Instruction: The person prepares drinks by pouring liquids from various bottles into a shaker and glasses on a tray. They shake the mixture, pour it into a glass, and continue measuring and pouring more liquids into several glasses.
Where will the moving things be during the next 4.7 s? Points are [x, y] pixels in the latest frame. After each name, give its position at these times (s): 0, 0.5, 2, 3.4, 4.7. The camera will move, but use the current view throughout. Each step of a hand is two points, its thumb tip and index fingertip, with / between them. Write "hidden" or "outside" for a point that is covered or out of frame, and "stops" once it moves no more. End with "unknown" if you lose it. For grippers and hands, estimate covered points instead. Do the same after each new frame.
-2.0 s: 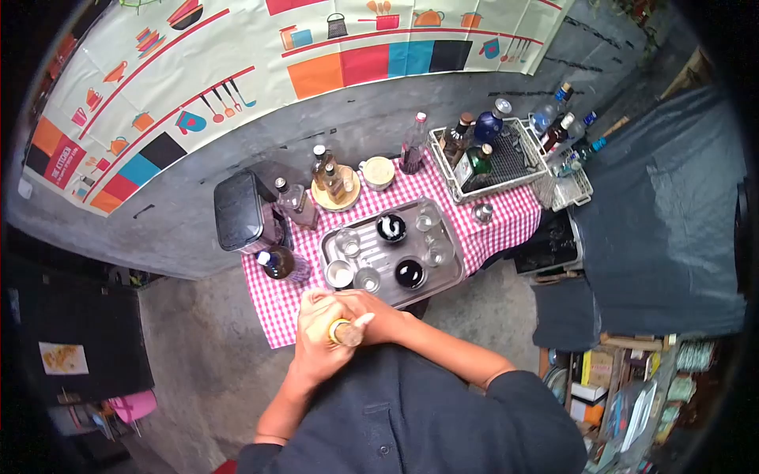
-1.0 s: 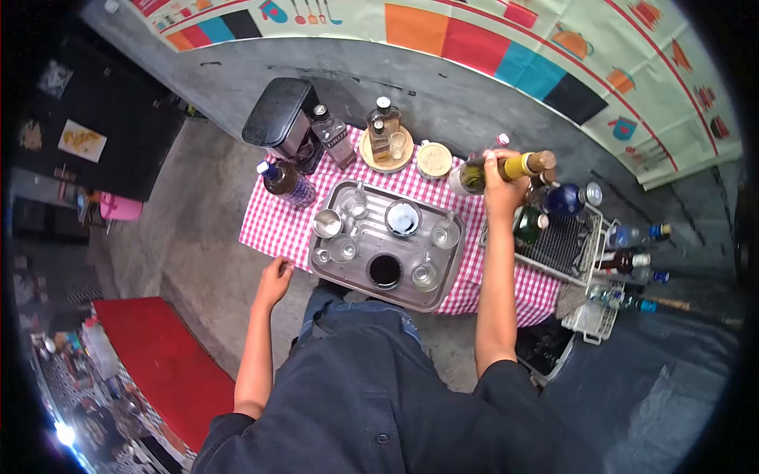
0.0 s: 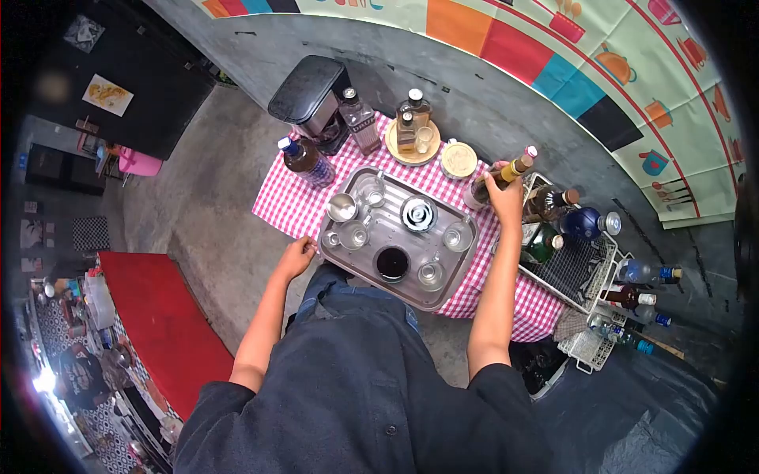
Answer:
left hand: [314, 248]/[313, 244] [309, 239]/[309, 235] [306, 213]/[309, 210] [306, 174]/[294, 135] [303, 170]/[306, 139]
right hand: [487, 173]/[500, 167] [494, 191]/[519, 169] [362, 267]/[382, 246] [338, 214]/[353, 191] [277, 150]/[292, 139]

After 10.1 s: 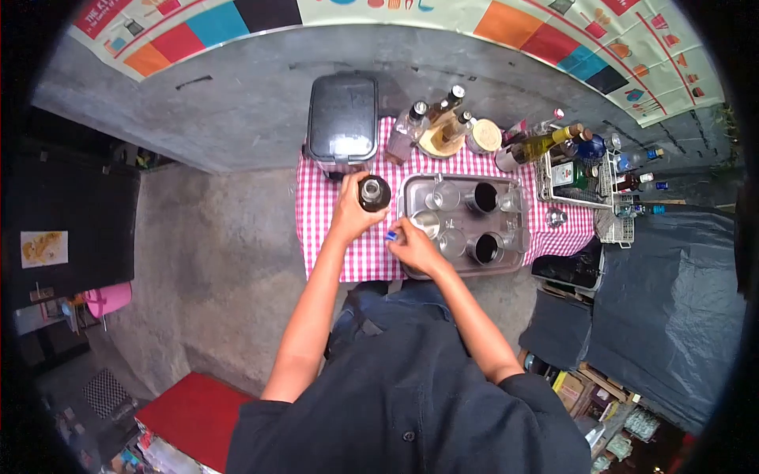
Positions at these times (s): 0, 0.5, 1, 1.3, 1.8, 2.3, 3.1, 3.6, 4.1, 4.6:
blue-labelled bottle of amber liquor: [375, 194] [374, 195] [374, 195] [374, 195] [373, 195] [376, 195] [367, 201] [358, 225] [442, 276] [532, 256]
blue and silver bottle cap: [391, 236] [373, 242] stops
left hand: [388, 210]/[366, 172] [388, 210]/[366, 173] [387, 210]/[366, 173] [387, 211]/[366, 173] [387, 212]/[360, 170] [385, 185]/[366, 171] [361, 182]/[357, 175] [363, 207]/[375, 185] [491, 283]/[499, 244] [418, 252]/[415, 238]
right hand: [389, 244]/[394, 231] [370, 246]/[374, 225] [370, 243]/[366, 220] [374, 241]/[370, 217] [422, 281]/[423, 257] [464, 240]/[464, 224] [424, 243]/[420, 208] [359, 284]/[368, 180] [394, 302]/[428, 221] [515, 295]/[523, 243]

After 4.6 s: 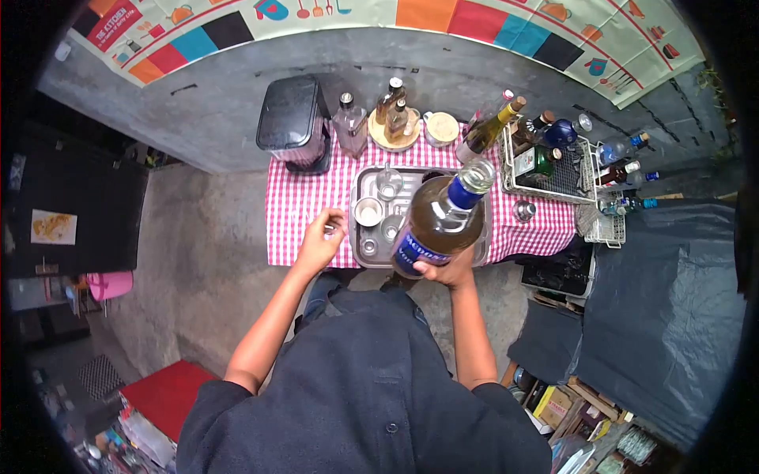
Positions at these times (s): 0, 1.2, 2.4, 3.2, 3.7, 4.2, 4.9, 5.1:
blue-labelled bottle of amber liquor: [440, 224] [430, 242] [368, 226] [373, 229] [378, 230] [383, 233] [385, 238] [384, 240]
small clear shot glass: [369, 246] [352, 222] [287, 190] [294, 193] [301, 195] [307, 198] [312, 204] [314, 205]
left hand: [345, 230]/[343, 217] [365, 233]/[357, 200] [298, 205]/[297, 170] [303, 207]/[303, 173] [311, 209]/[310, 175] [317, 212]/[315, 179] [322, 217]/[319, 185] [323, 218]/[320, 186]
right hand: [415, 265]/[433, 212] [432, 286]/[428, 223] [381, 265]/[371, 206] [384, 267]/[374, 212] [388, 267]/[380, 216] [392, 269]/[384, 220] [394, 276]/[386, 226] [393, 276]/[386, 227]

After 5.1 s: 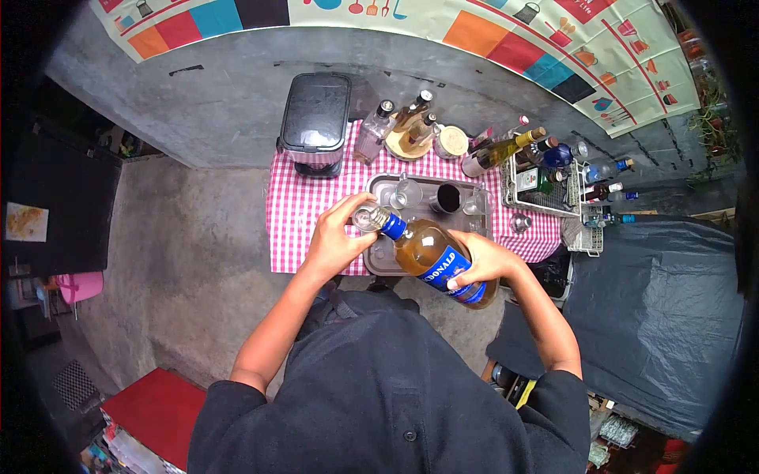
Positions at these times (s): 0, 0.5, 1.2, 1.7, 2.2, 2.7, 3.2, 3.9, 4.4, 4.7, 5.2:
blue-labelled bottle of amber liquor: [434, 255] [438, 255] [438, 253] [437, 252] [435, 251] [435, 250] [433, 248] [374, 236] [316, 209] [305, 199] [303, 193]
small clear shot glass: [365, 218] [368, 219] [370, 218] [369, 217] [368, 215] [366, 215] [365, 213] [322, 194] [278, 174] [272, 174] [272, 172]
left hand: [373, 232]/[372, 198] [375, 235]/[375, 199] [376, 234]/[376, 198] [376, 233]/[375, 197] [374, 232]/[373, 196] [372, 230]/[374, 197] [372, 229]/[372, 195] [332, 212]/[329, 170] [289, 185]/[282, 156] [284, 182]/[272, 157] [287, 177]/[273, 156]
right hand: [449, 290]/[430, 242] [452, 290]/[434, 243] [452, 289]/[436, 241] [452, 288]/[436, 240] [451, 286]/[436, 238] [451, 284]/[438, 240] [449, 285]/[437, 238] [378, 280]/[382, 216] [313, 239]/[327, 191] [305, 224]/[317, 183] [300, 215]/[310, 176]

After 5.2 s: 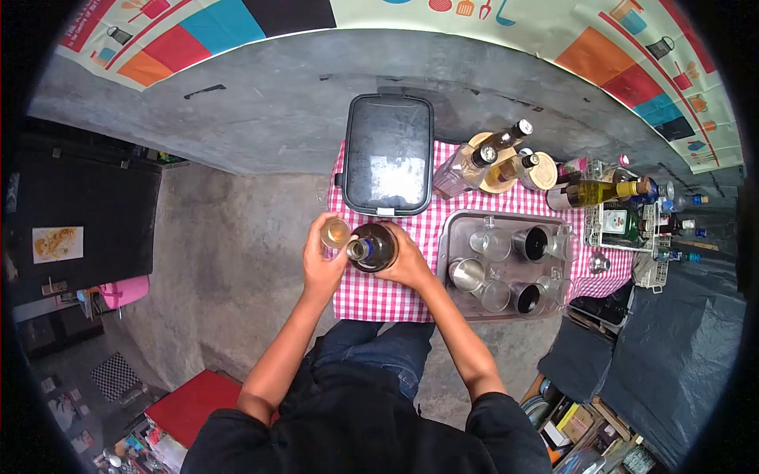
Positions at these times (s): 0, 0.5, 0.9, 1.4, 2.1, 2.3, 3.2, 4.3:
blue-labelled bottle of amber liquor: [372, 248] [386, 250] stops
small clear shot glass: [334, 233] [344, 244] [331, 273] [420, 321] [456, 288] [459, 283] [421, 310] [332, 292]
left hand: [354, 239]/[334, 212] [362, 249]/[346, 223] [350, 281]/[323, 252] [433, 330]/[422, 302] [467, 296]/[454, 274] [466, 292]/[454, 271] [430, 321]/[413, 297] [343, 306]/[324, 279]
right hand: [369, 272]/[380, 223] [384, 273]/[394, 225] [399, 280]/[416, 232] [497, 319]/[516, 277] [499, 315]/[505, 274] [499, 315]/[507, 274] [490, 319]/[498, 286] [368, 261]/[371, 228]

